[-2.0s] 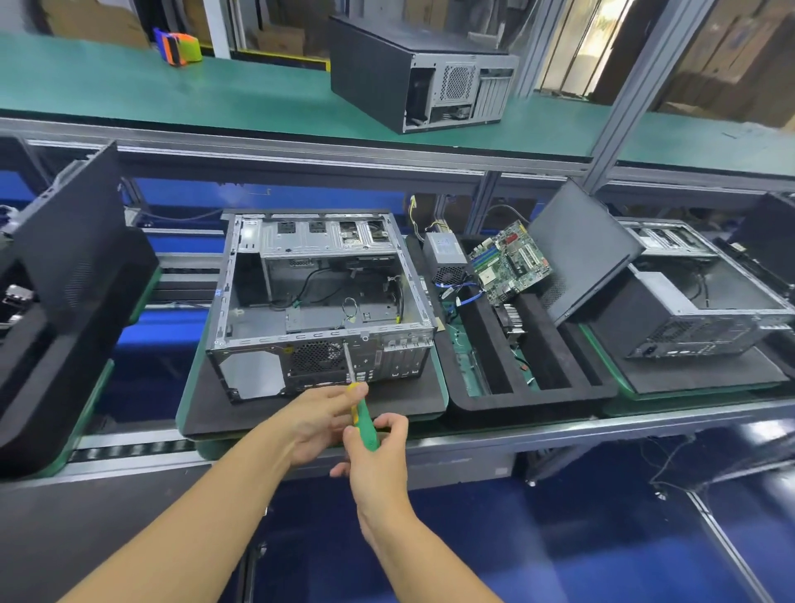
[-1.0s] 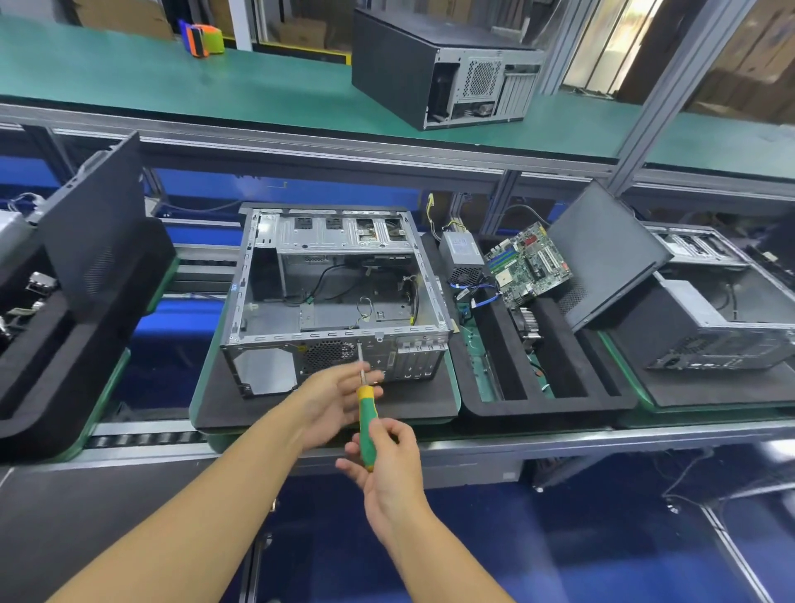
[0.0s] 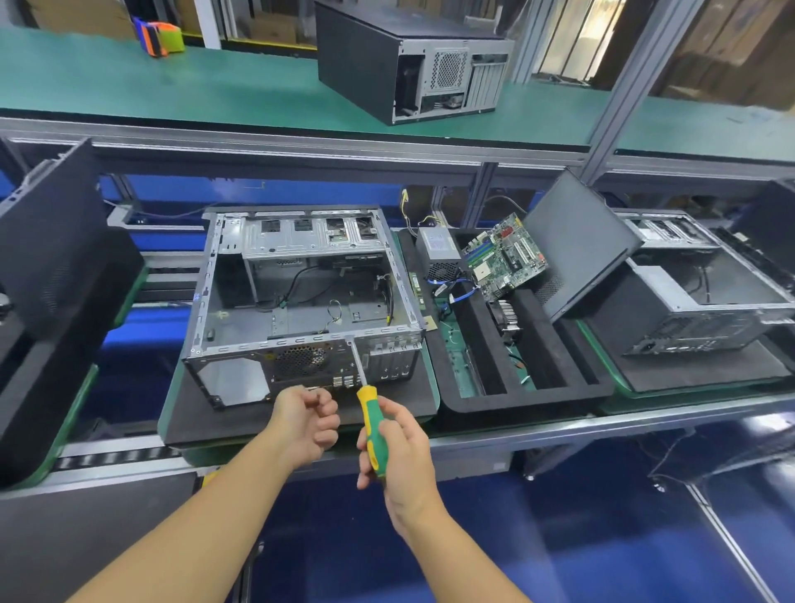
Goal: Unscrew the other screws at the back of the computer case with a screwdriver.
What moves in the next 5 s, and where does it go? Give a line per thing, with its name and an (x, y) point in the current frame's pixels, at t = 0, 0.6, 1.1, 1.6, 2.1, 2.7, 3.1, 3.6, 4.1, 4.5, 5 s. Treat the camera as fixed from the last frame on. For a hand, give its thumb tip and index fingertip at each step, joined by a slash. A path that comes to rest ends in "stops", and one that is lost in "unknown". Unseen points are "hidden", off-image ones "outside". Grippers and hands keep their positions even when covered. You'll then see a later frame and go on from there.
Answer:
green and yellow screwdriver: (369, 408) (429, 390) (530, 350) (486, 339) (335, 400) (288, 428) stops
left hand: (320, 404)/(321, 403) (414, 383)/(424, 396) (473, 347)/(471, 353) (456, 289)/(469, 294) (260, 377)/(266, 343) (271, 366)/(256, 356) (273, 367)/(260, 356) stops
right hand: (380, 425)/(366, 400) (433, 408)/(421, 381) (531, 362)/(525, 346) (486, 358)/(474, 341) (337, 408)/(327, 405) (290, 438)/(285, 445) (289, 435)/(282, 442) (290, 438)/(282, 443) (290, 444)/(282, 445) stops

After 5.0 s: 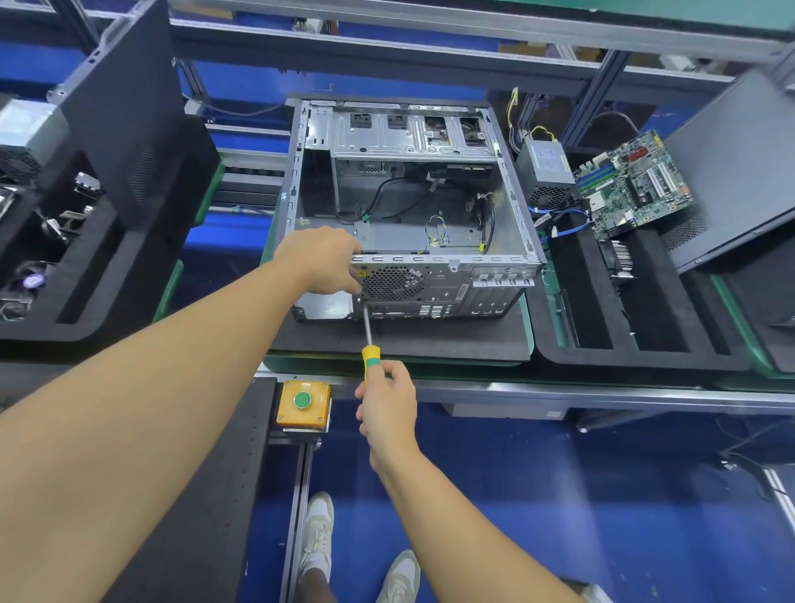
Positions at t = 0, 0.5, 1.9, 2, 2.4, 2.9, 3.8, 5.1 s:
green and yellow screwdriver: (371, 356) (373, 365) (373, 367) (371, 359) (367, 356) (362, 370) (371, 367) (371, 371)
left hand: (362, 285)/(352, 271) (362, 286)/(350, 272) (360, 284)/(343, 270) (359, 285)/(343, 271) (354, 280)/(357, 248) (374, 352)/(370, 359) (390, 358)/(387, 370) (370, 364)/(377, 361)
right hand: (374, 369)/(367, 368) (375, 377)/(358, 375) (369, 369)/(367, 371) (370, 369)/(372, 373) (361, 364)/(375, 367) (368, 368)/(371, 373) (363, 390)/(369, 400) (382, 386)/(350, 399)

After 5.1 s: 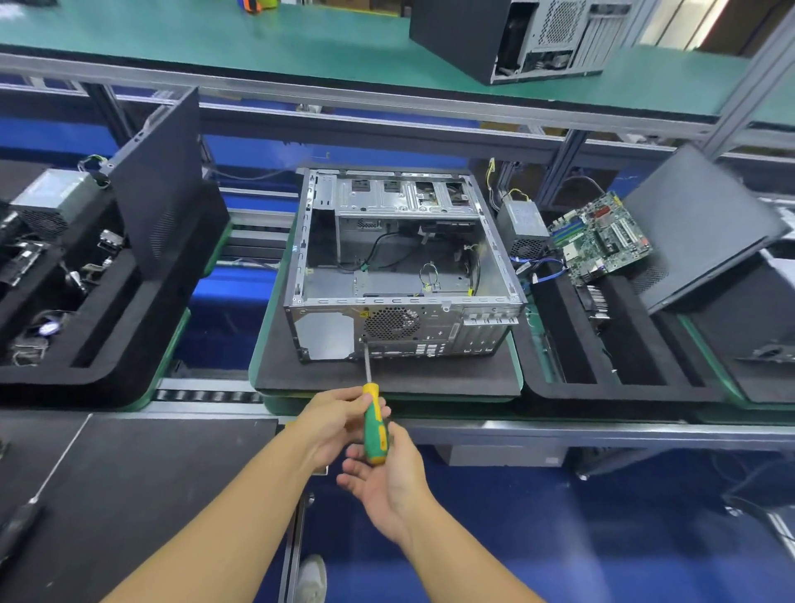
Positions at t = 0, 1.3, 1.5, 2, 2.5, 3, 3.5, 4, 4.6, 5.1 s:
green and yellow screwdriver: (373, 405) (374, 406) (379, 399) (388, 406) (535, 361) (685, 351) (581, 334) (445, 396) (428, 388) (427, 391)
left hand: (372, 399)/(378, 396) (370, 362)/(374, 362) (372, 340)/(368, 350) (359, 353)/(365, 354) (495, 387)/(501, 391) (548, 340)/(547, 339) (547, 283)/(574, 277) (418, 327)/(406, 284) (419, 327)/(395, 321) (418, 327)/(393, 322)
right hand: (383, 419)/(353, 432) (376, 429)/(375, 426) (367, 435)/(387, 420) (391, 441)/(397, 429) (528, 377)/(505, 355) (674, 365)/(653, 348) (581, 339)/(553, 333) (445, 409)/(441, 411) (429, 399)/(423, 406) (429, 400)/(422, 404)

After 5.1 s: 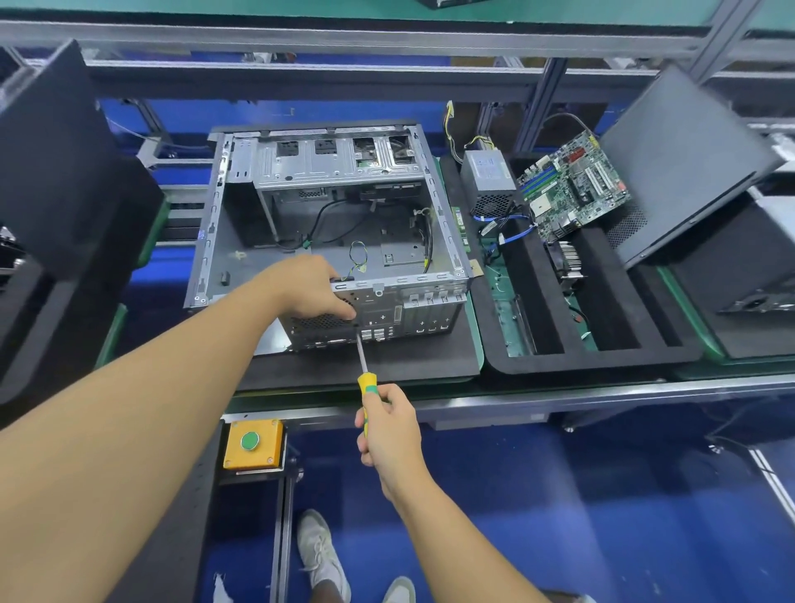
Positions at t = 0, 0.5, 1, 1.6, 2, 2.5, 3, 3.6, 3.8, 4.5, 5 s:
left hand: (355, 313)/(328, 309) (355, 313)/(329, 307) (356, 312)/(327, 304) (354, 314)/(330, 305) (355, 302)/(357, 268) (381, 378)/(372, 391) (386, 383)/(379, 389) (375, 381)/(377, 392) (380, 389)/(378, 395) (377, 392)/(379, 394) (386, 385)/(383, 393)
right hand: (370, 395)/(362, 400) (364, 394)/(350, 394) (350, 396)/(355, 401) (365, 387)/(356, 404) (353, 396)/(369, 401) (356, 403)/(360, 415) (334, 429)/(363, 437) (353, 425)/(366, 435) (353, 420)/(365, 429) (368, 418)/(358, 434) (356, 426)/(372, 426)

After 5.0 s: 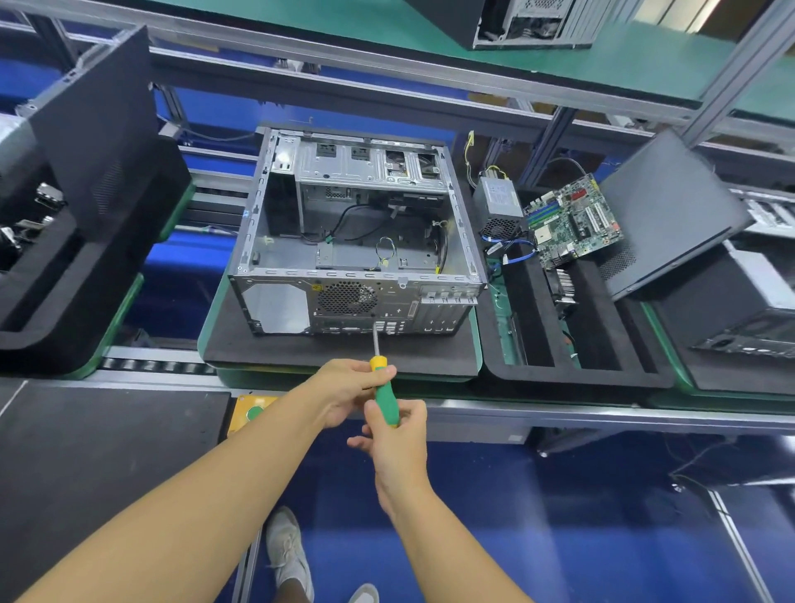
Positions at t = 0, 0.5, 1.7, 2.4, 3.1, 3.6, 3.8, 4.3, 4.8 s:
green and yellow screwdriver: (381, 378) (385, 378) (378, 375) (375, 380) (383, 392) (397, 396) (394, 397) (425, 376) (543, 381)
left hand: (398, 370)/(392, 378) (388, 369)/(395, 370) (373, 307)/(363, 312) (348, 305)/(348, 285) (367, 335)/(363, 340) (376, 319)/(374, 321) (371, 319)/(375, 322) (386, 351)/(389, 346) (480, 364)/(493, 349)
right hand: (368, 403)/(382, 406) (371, 402)/(382, 404) (368, 398)/(381, 394) (362, 400)/(375, 389) (370, 414)/(377, 402) (384, 419)/(391, 407) (380, 420)/(387, 407) (410, 397)/(417, 390) (524, 397)/(531, 395)

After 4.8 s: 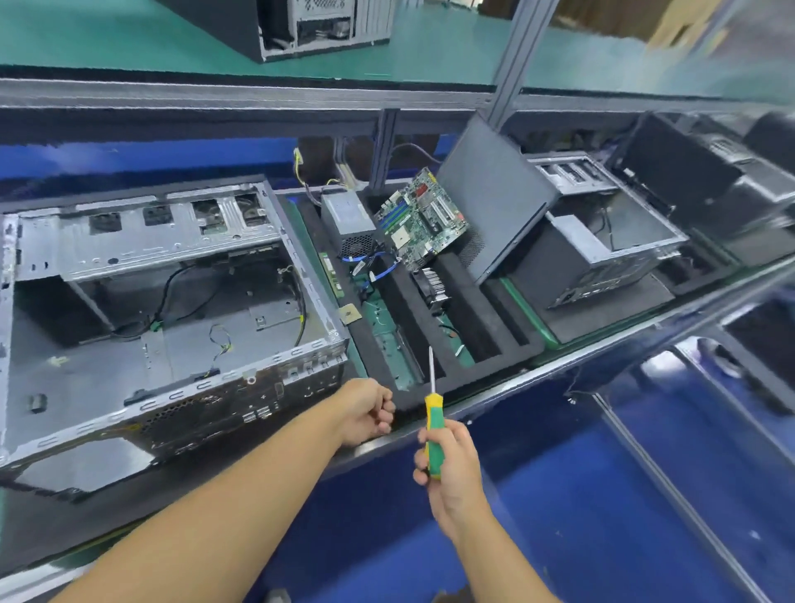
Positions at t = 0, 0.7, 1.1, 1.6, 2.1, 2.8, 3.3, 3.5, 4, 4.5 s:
green and yellow screwdriver: (435, 413) (467, 341) (397, 313) (242, 399) (162, 512) (167, 510) (175, 508) (174, 510) (138, 524) (162, 514)
left hand: (371, 416)/(379, 398) (403, 329)/(392, 335) (343, 322)/(377, 307) (147, 431)/(147, 382) (148, 414)/(149, 378) stops
right hand: (422, 438)/(429, 432) (462, 359)/(465, 355) (393, 323)/(391, 328) (240, 405)/(224, 409) (165, 511)/(144, 527) (169, 510)/(152, 508) (175, 509)/(151, 515) (169, 513)/(139, 519) (134, 519)/(88, 544) (133, 516)/(155, 518)

